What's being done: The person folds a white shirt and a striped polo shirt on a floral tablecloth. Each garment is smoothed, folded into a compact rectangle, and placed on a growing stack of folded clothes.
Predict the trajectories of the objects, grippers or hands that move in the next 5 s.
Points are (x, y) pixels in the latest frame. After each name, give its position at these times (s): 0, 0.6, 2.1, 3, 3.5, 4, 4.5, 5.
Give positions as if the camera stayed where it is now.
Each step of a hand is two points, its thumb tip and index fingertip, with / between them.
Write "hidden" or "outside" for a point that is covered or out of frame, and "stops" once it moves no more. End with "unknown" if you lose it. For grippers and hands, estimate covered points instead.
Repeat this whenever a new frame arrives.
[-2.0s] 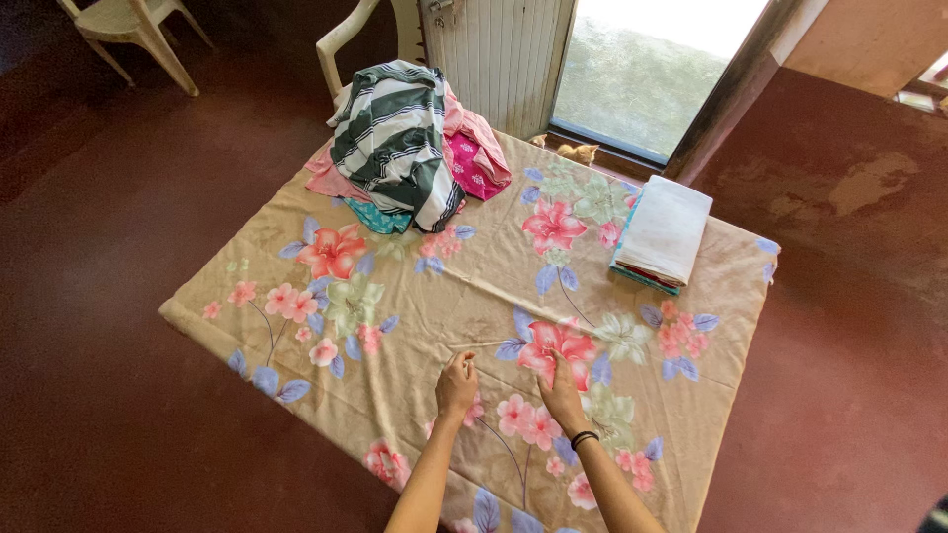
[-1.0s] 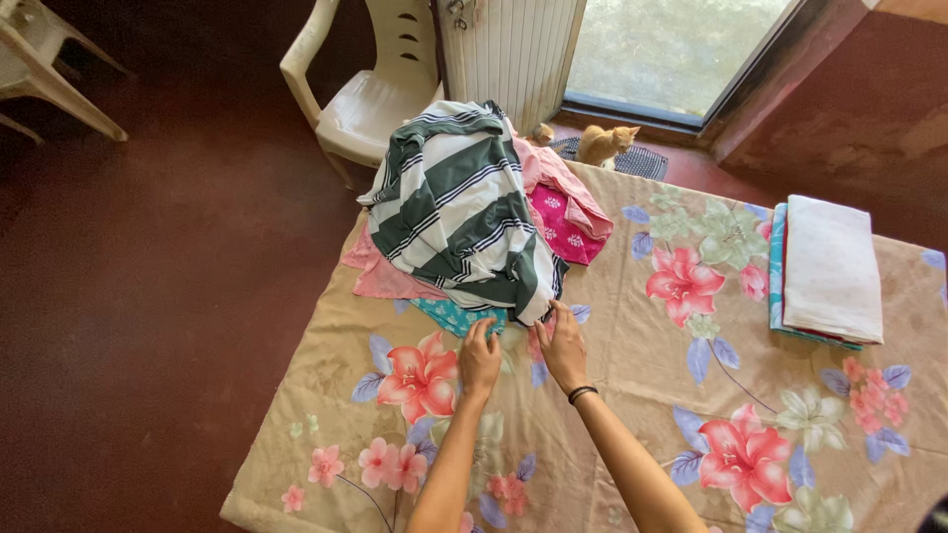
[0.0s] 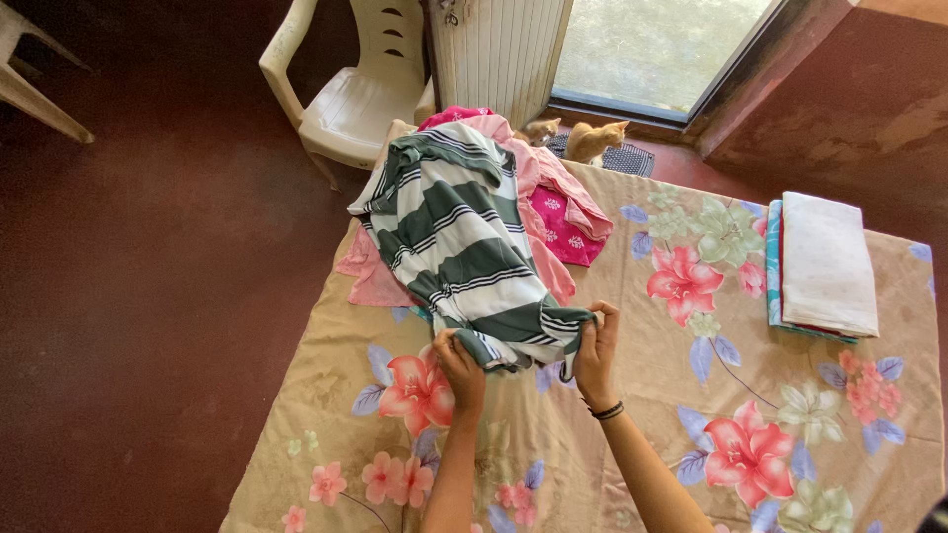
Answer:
green and white striped polo shirt: (459, 249) (565, 424) (549, 489) (612, 466) (660, 471) (629, 379) (634, 382) (651, 411)
left hand: (459, 340)/(456, 332) (570, 456)/(564, 449) (607, 476)/(650, 468) (571, 443)/(570, 410) (542, 409)/(551, 370) (576, 446)/(559, 413) (559, 463)/(546, 453) outside/(628, 514)
right hand: (589, 320)/(588, 308) (683, 400)/(677, 386) (620, 476)/(616, 461) (695, 465)/(686, 444) (778, 441)/(789, 404) (610, 508)/(643, 480) (678, 517)/(675, 493) outside

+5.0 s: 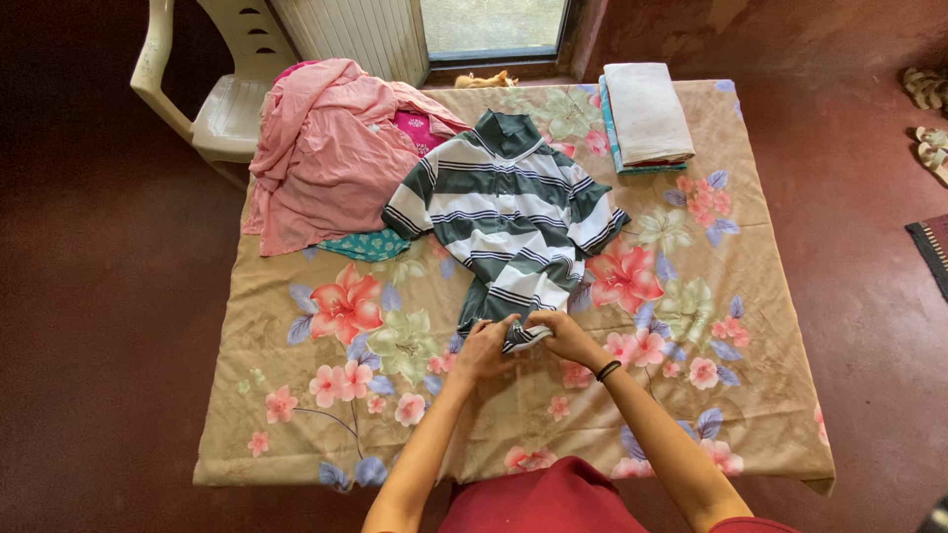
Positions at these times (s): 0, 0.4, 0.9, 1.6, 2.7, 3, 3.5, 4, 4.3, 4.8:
green and white striped polo shirt: (508, 227) (511, 231) (511, 240) (509, 284) (510, 271) (513, 272) (508, 275) (508, 301) (504, 306) (497, 311)
left hand: (517, 352)/(514, 312) (475, 314)/(476, 299) (430, 339)/(434, 331) (439, 362)/(426, 358) (496, 412)/(502, 401) (455, 341)/(447, 332) (437, 296)/(416, 272) (409, 342)/(423, 337) (429, 310)/(422, 296) (475, 281)/(470, 272)
right hand: (545, 337)/(529, 327) (610, 308)/(607, 309) (626, 321)/(601, 305) (575, 363)/(580, 354) (630, 370)/(628, 371) (600, 331)/(605, 315) (596, 278)/(600, 261) (613, 335)/(598, 334) (620, 277)/(623, 269) (602, 238)/(609, 233)

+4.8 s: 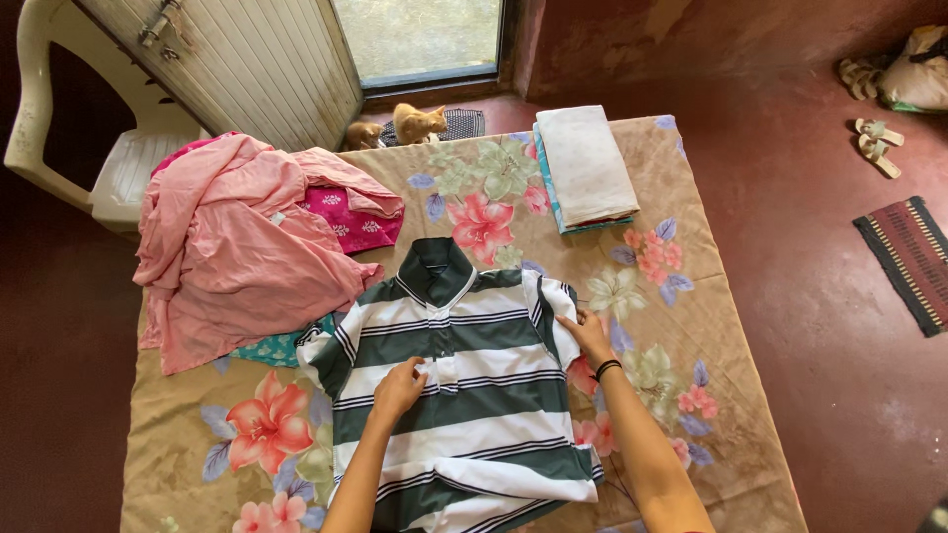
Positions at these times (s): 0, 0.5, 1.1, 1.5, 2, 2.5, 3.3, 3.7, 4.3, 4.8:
green and white striped polo shirt: (455, 400) (455, 390) (456, 395) (457, 394) (455, 394) (455, 394) (460, 395) (462, 396) (450, 394) (455, 377)
left hand: (425, 374)/(421, 362) (426, 350)/(417, 327) (444, 355)/(433, 328) unknown
right hand: (558, 312)/(566, 303) (577, 313)/(580, 297) (611, 295)/(617, 291) (620, 291)/(639, 289) (474, 346)/(473, 320) (530, 322)/(535, 293) (441, 346)/(440, 341) (365, 396)/(367, 363) (373, 404)/(366, 376) (394, 331)/(398, 304)

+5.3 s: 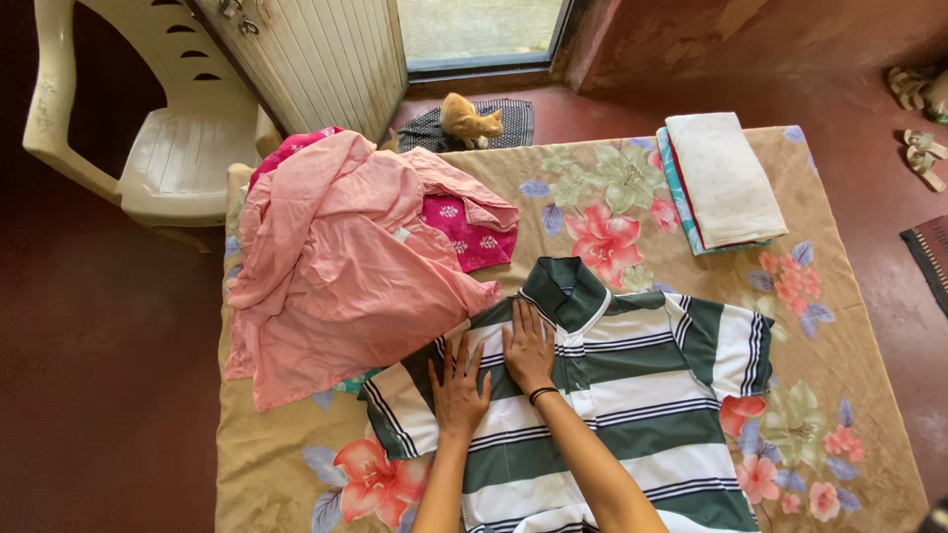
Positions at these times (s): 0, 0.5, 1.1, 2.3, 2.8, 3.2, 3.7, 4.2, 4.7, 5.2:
green and white striped polo shirt: (588, 426) (588, 426) (588, 426) (588, 426) (572, 448) (589, 436) (577, 423) (576, 435) stops
left hand: (489, 375)/(481, 341) (483, 376)/(475, 343) (474, 382)/(469, 348) (458, 437)/(441, 422) (450, 458)/(444, 458) (446, 401)/(439, 389) (465, 526)/(454, 528) outside outside (569, 527)/(557, 492)
right hand: (502, 330)/(516, 302) (515, 347)/(512, 321) (607, 330)/(611, 300) (687, 378)/(702, 357) (687, 424)/(689, 418) (710, 366)/(717, 352) (700, 471)/(725, 457) (722, 500)/(734, 486) (727, 525)/(746, 499) (602, 525)/(607, 488)

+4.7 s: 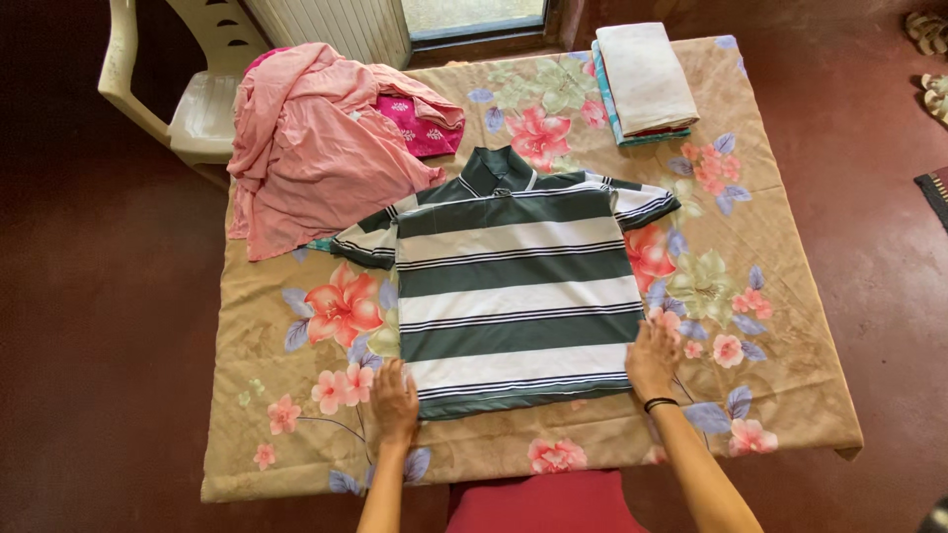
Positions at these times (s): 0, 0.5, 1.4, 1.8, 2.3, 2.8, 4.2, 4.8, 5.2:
green and white striped polo shirt: (515, 289) (515, 289) (508, 290) (510, 282) (515, 292) (510, 293) (515, 311) stops
left hand: (412, 373)/(404, 358) (497, 346)/(487, 318) (415, 274)/(391, 261) (409, 294)/(407, 270) (416, 359)/(416, 346) (414, 242)/(410, 232) (490, 278)/(486, 276) (462, 297)/(453, 294) (501, 291)/(496, 273)
right hand: (629, 341)/(643, 317) (525, 345)/(529, 316) (600, 248)/(621, 231) (625, 260)/(624, 250) (639, 317)/(631, 310) (596, 211)/(597, 201) (499, 273)/(498, 264) (534, 279)/(537, 256) (509, 274)/(505, 268)

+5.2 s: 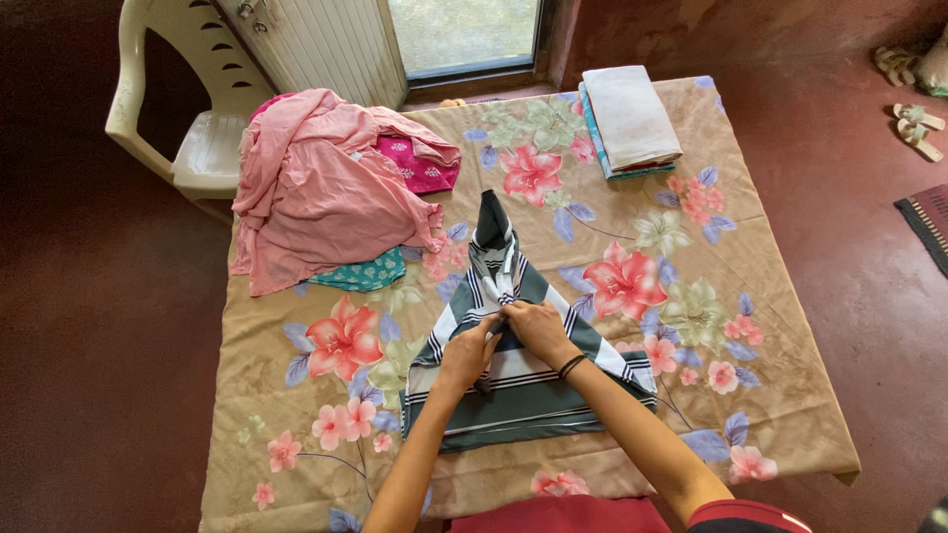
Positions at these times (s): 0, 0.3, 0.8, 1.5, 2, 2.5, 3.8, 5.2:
left hand: (499, 336)/(494, 318) (482, 349)/(476, 320) (493, 325)/(494, 321) (494, 350)/(499, 323) (501, 344)/(497, 332) (484, 329)/(482, 325) (501, 302)/(513, 274) (439, 306)/(402, 282)
right hand: (507, 319)/(503, 313) (512, 312)/(513, 286) (522, 329)/(517, 312) (514, 328)/(510, 312) (506, 354)/(511, 325) (546, 390)/(541, 361) (519, 304)/(517, 282) (600, 275)/(605, 268)

